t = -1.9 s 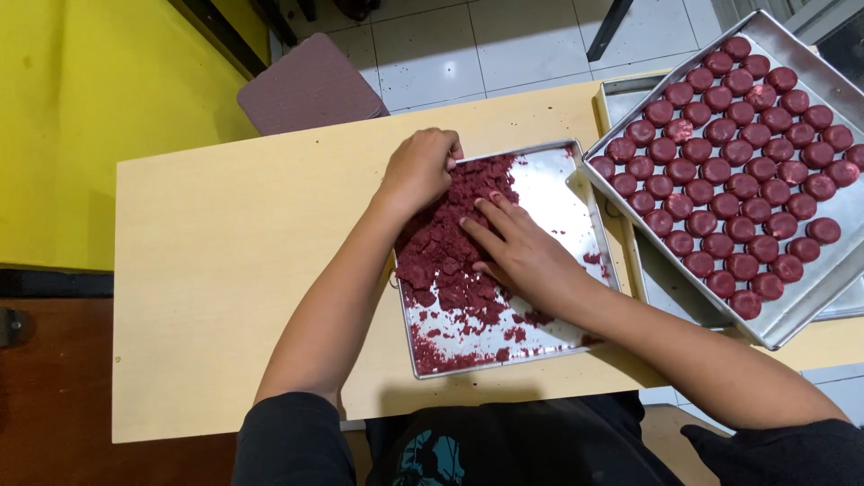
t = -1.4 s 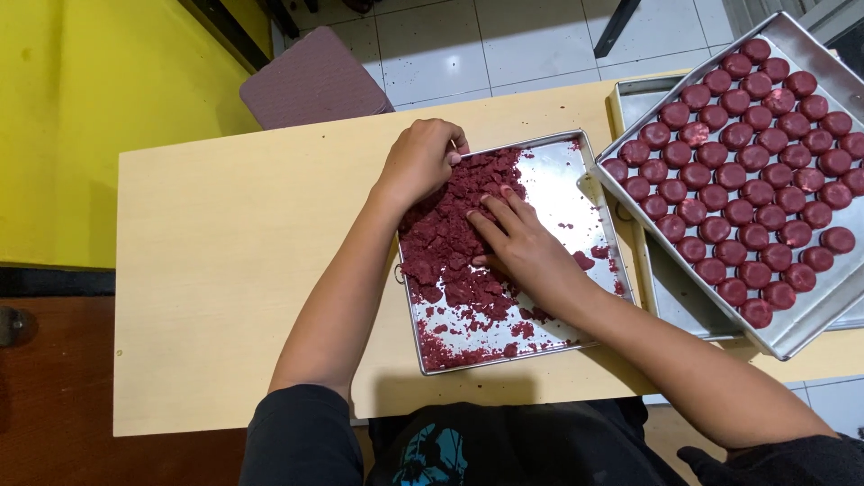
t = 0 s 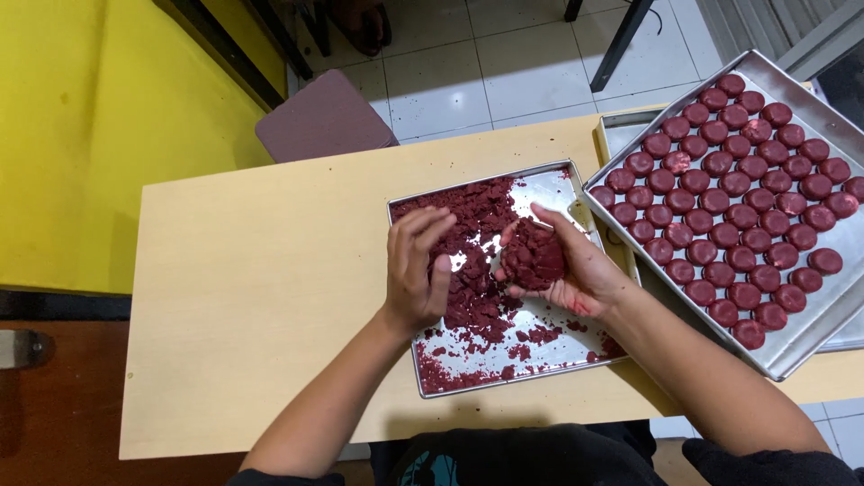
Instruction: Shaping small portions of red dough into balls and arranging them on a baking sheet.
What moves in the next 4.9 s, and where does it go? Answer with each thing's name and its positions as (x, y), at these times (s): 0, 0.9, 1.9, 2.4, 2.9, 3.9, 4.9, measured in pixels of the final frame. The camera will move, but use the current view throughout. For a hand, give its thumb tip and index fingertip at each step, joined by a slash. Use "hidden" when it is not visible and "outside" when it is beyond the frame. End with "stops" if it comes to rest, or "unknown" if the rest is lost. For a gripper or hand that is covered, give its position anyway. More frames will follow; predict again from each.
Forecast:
large lump of red dough: (533, 257) (541, 273) (537, 264) (556, 279) (543, 250) (544, 254) (566, 279)
left hand: (444, 256)/(457, 217) (457, 282)/(477, 252) (451, 284)/(473, 255) (451, 284)/(473, 255) (451, 286)/(474, 258) stops
right hand: (542, 205)/(502, 241) (525, 218)/(531, 268) (526, 241)/(507, 227) (545, 213)/(546, 269) (549, 213)/(518, 215) (548, 216)/(525, 221) (558, 208)/(557, 270)

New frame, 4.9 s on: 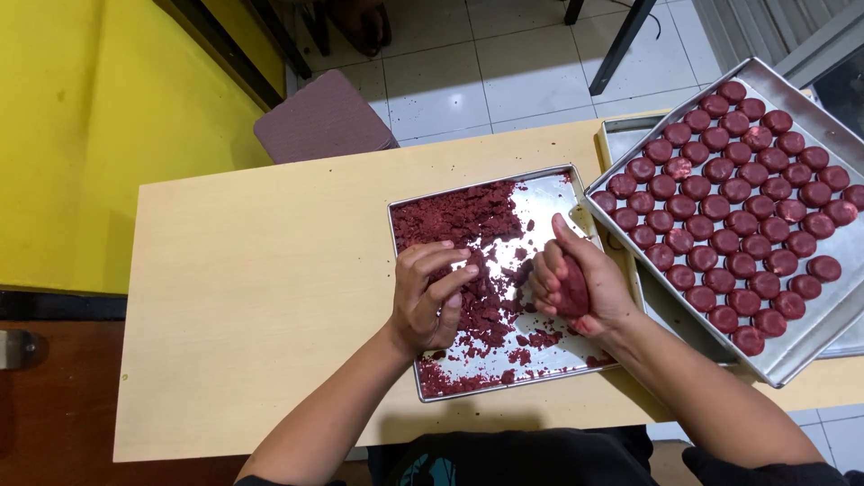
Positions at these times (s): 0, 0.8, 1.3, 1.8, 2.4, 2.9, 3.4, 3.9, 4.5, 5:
large lump of red dough: (570, 286) (573, 284) (568, 285) (514, 270) (511, 273) (507, 274) (518, 260) stops
small red dough ball: hidden hidden hidden hidden hidden (550, 223) (535, 214) (517, 214) (506, 219) (572, 194)
left hand: (452, 297)/(478, 270) (456, 300)/(480, 273) (457, 303)/(481, 276) (512, 285)/(526, 248) (517, 275)/(524, 251) (508, 281)/(512, 242) (522, 210)/(523, 157) (516, 229)/(518, 197) (517, 242)/(512, 189) (513, 223)/(517, 192)
right hand: (562, 214)/(561, 276) (563, 214)/(563, 275) (566, 220)/(555, 269) (520, 283)/(496, 241) (532, 263)/(521, 252) (555, 234)/(542, 204) (524, 234)/(517, 171) (518, 219)/(524, 205) (519, 216)/(505, 215) (621, 173)/(557, 175)

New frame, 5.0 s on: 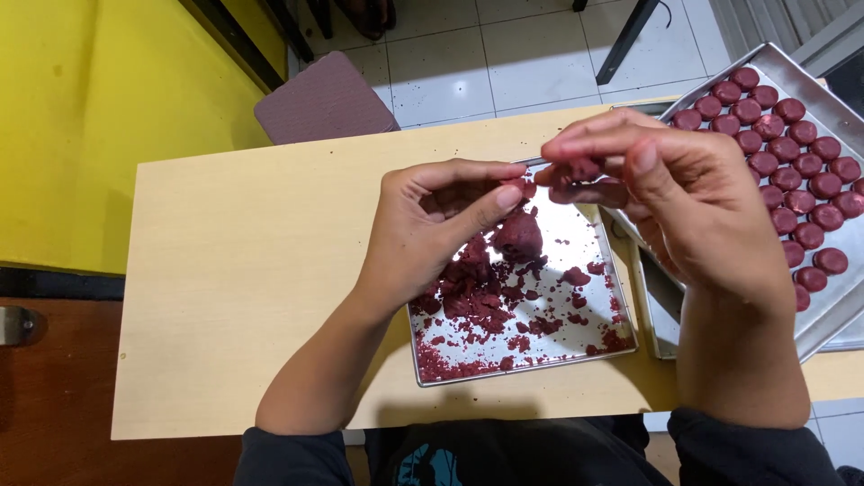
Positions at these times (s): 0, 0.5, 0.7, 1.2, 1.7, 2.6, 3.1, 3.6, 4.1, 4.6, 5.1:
small red dough ball: (578, 169) (583, 152) (555, 168) (566, 169) (577, 179) (476, 214) (475, 215) (482, 218) (474, 219) (486, 217) (476, 233)
left hand: (516, 199)/(521, 167) (518, 207)/(515, 174) (526, 209)/(521, 176) (525, 214)/(518, 190) (518, 232)/(532, 240) (457, 136)/(489, 105) (461, 137)/(485, 96) (468, 136)/(519, 96) (458, 132)/(505, 89) (403, 140)/(486, 78) (407, 150)/(510, 88)
right hand: (631, 145)/(563, 150) (574, 183)/(560, 129) (541, 208)/(535, 150) (564, 171)/(560, 138) (572, 183)/(562, 156) (487, 226)/(482, 214) (556, 197)/(528, 198) (492, 235)/(485, 211) (548, 226)/(543, 218) (500, 237)/(501, 216) (515, 235)/(493, 239)

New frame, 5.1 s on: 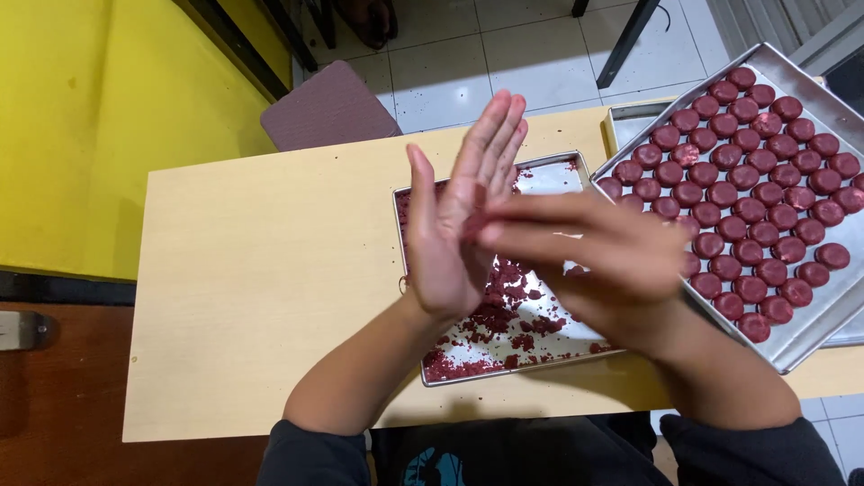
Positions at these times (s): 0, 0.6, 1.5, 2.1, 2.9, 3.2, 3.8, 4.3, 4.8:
small red dough ball: (477, 229) (564, 150) (555, 135) hidden hidden hidden hidden hidden hidden
left hand: (408, 150)/(507, 91) (385, 164)/(496, 83) (407, 176)/(494, 91) (463, 163)/(546, 120) (466, 169)/(532, 136) (482, 177)/(546, 155) (469, 173)/(541, 141) (461, 168)/(522, 135) (458, 304)/(501, 199)
right hand: (514, 231)/(492, 234) (564, 161)/(586, 147) (557, 144)/(562, 129) (477, 237)/(488, 162) (457, 402)/(405, 280) (481, 448)/(403, 302) (499, 411)/(422, 250) (483, 408)/(409, 250) (474, 467)/(387, 319)

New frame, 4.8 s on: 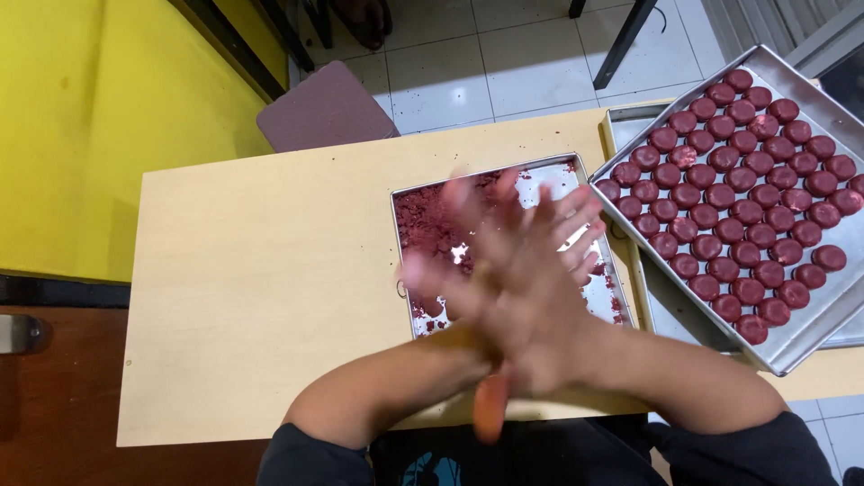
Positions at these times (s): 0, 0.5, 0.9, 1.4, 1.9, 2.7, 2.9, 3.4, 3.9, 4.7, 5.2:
small red dough ball: hidden hidden (493, 243) (453, 240) (463, 231) (469, 243) (474, 242) (490, 249) (494, 249) (488, 247) (484, 252)
left hand: (460, 308)/(504, 202) (498, 190)/(578, 161) (459, 162)/(542, 122) (428, 146)/(502, 93) (415, 133)/(508, 89) (446, 139)/(517, 86) (445, 136)/(523, 85) (453, 136)/(554, 99) (478, 135)/(560, 104) (453, 135)/(544, 86) (458, 144)/(533, 86)
right hand: (478, 473)/(388, 324) (511, 291)/(489, 219) (505, 257)/(484, 232) (476, 283)/(448, 238) (512, 263)/(468, 193) (528, 336)/(463, 232) (523, 351)/(467, 243) (499, 281)/(516, 206) (488, 270)/(499, 218) (510, 257)/(518, 232) (521, 347)/(482, 240)

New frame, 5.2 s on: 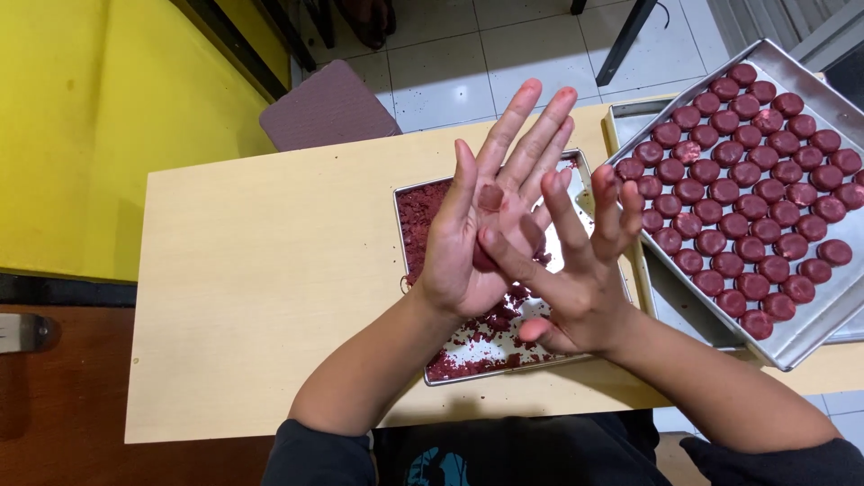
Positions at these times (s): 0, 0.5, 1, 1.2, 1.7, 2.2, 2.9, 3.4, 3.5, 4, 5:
small red dough ball: (486, 250) (484, 242) (460, 214) (456, 214) (738, 227) outside (843, 229) (847, 227) (847, 227) hidden hidden
left hand: (460, 142)/(534, 85) (450, 133)/(534, 90) (417, 121)/(499, 66) (415, 119)/(498, 64) (447, 132)/(528, 90) (457, 193)/(475, 170) (389, 194)/(404, 188) (394, 197)/(410, 191) (395, 199)/(411, 194) (418, 216)/(430, 201) (487, 279)/(493, 248)
right hand: (523, 343)/(485, 237) (509, 258)/(491, 199) (496, 288)/(469, 192) (491, 303)/(446, 204) (486, 278)/(484, 255) outside (862, 252)/outside (849, 271)/outside (859, 278)/outside (840, 229)/outside (511, 243)/(506, 198)

